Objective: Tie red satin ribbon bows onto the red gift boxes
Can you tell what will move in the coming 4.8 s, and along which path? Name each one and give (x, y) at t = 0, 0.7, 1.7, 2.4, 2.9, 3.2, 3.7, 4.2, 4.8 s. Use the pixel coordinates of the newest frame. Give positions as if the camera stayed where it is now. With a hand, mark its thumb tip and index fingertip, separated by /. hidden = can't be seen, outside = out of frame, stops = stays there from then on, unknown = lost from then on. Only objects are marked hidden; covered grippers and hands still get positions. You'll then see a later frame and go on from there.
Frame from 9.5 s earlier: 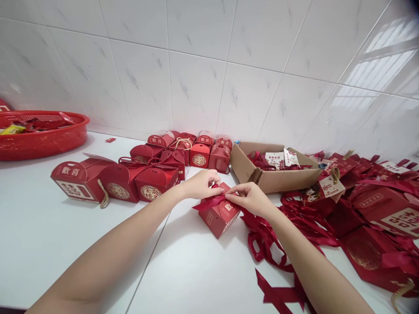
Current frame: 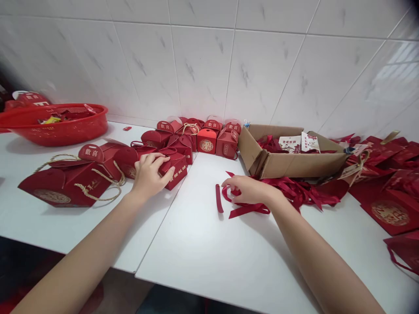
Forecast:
red gift box with gold lettering: (170, 169) (170, 170) (216, 196) stops
dark red handle strap: (219, 199) (221, 192) (257, 195) (259, 176) (248, 155) (248, 156) (248, 157) (246, 156) (251, 161)
left hand: (174, 168)/(170, 161) (175, 169)/(169, 155) (258, 155)/(244, 161) (258, 149)/(254, 159) (248, 149)/(255, 156) (247, 150)/(249, 161) (247, 150)/(247, 166) (244, 155)/(243, 166) (252, 161)/(258, 173)
right hand: (236, 195)/(224, 189) (219, 176)/(217, 176) (254, 159)/(255, 147) (259, 160)/(262, 153) (253, 156)/(254, 152) (252, 156)/(256, 150) (254, 159)/(253, 160) (247, 158)/(252, 154) (252, 169)/(259, 153)

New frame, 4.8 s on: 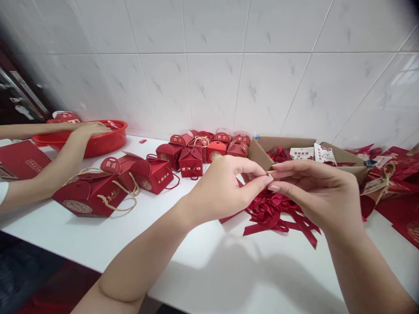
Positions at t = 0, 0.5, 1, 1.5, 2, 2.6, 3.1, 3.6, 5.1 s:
dark red handle strap: (267, 177) (275, 169) (275, 169) (276, 170) (255, 181) (268, 181) (257, 212) (418, 112) hidden
left hand: (269, 178)/(275, 189) (278, 179)/(282, 187) (278, 180)/(289, 182) (277, 179)/(285, 183) (257, 179)/(265, 187) (258, 177)/(265, 183) (261, 176)/(268, 180) (216, 136)/(219, 121) (275, 188)/(268, 167)
right hand: (269, 185)/(276, 170) (279, 181)/(284, 166) (279, 182)/(285, 171) (284, 174)/(289, 174) (266, 180)/(267, 184) (270, 174)/(287, 194) (271, 175)/(290, 191) outside/(364, 150) (297, 168)/(297, 180)

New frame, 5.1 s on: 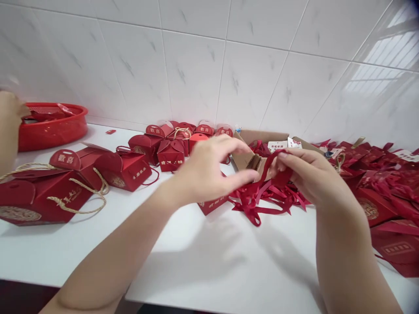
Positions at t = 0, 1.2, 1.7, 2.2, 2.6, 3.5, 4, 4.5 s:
red gift box with gold lettering: (213, 197) (213, 197) (213, 197) (217, 191) (217, 211) (216, 216) stops
long red satin ribbon: (270, 167) (271, 150) (293, 181) (318, 218) (286, 229) (270, 227) (272, 228) (267, 229)
left hand: (258, 178)/(251, 159) (207, 155)/(195, 167) (214, 164)/(200, 169) (218, 194)/(211, 166) (212, 204)/(213, 176) (209, 211)/(211, 177) stops
right hand: (276, 159)/(276, 171) (392, 139)/(402, 150) unknown

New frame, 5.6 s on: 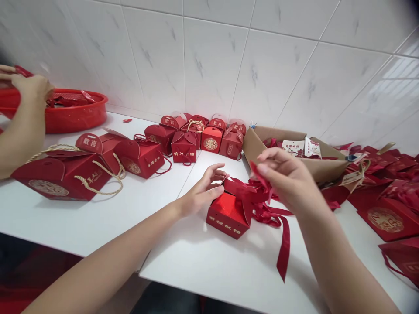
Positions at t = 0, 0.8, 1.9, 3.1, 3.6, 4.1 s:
long red satin ribbon: (278, 218) (285, 244) (225, 169) (223, 194) (215, 188) (226, 190)
left hand: (225, 187)/(226, 168) (220, 178)/(227, 184) (186, 54)/(202, 76) (186, 153)/(170, 153) unknown
right hand: (259, 166)/(260, 163) (225, 184)/(229, 180) (271, 198)/(261, 194) (247, 214)/(267, 215) (272, 209)/(273, 213) (280, 205)/(284, 204)

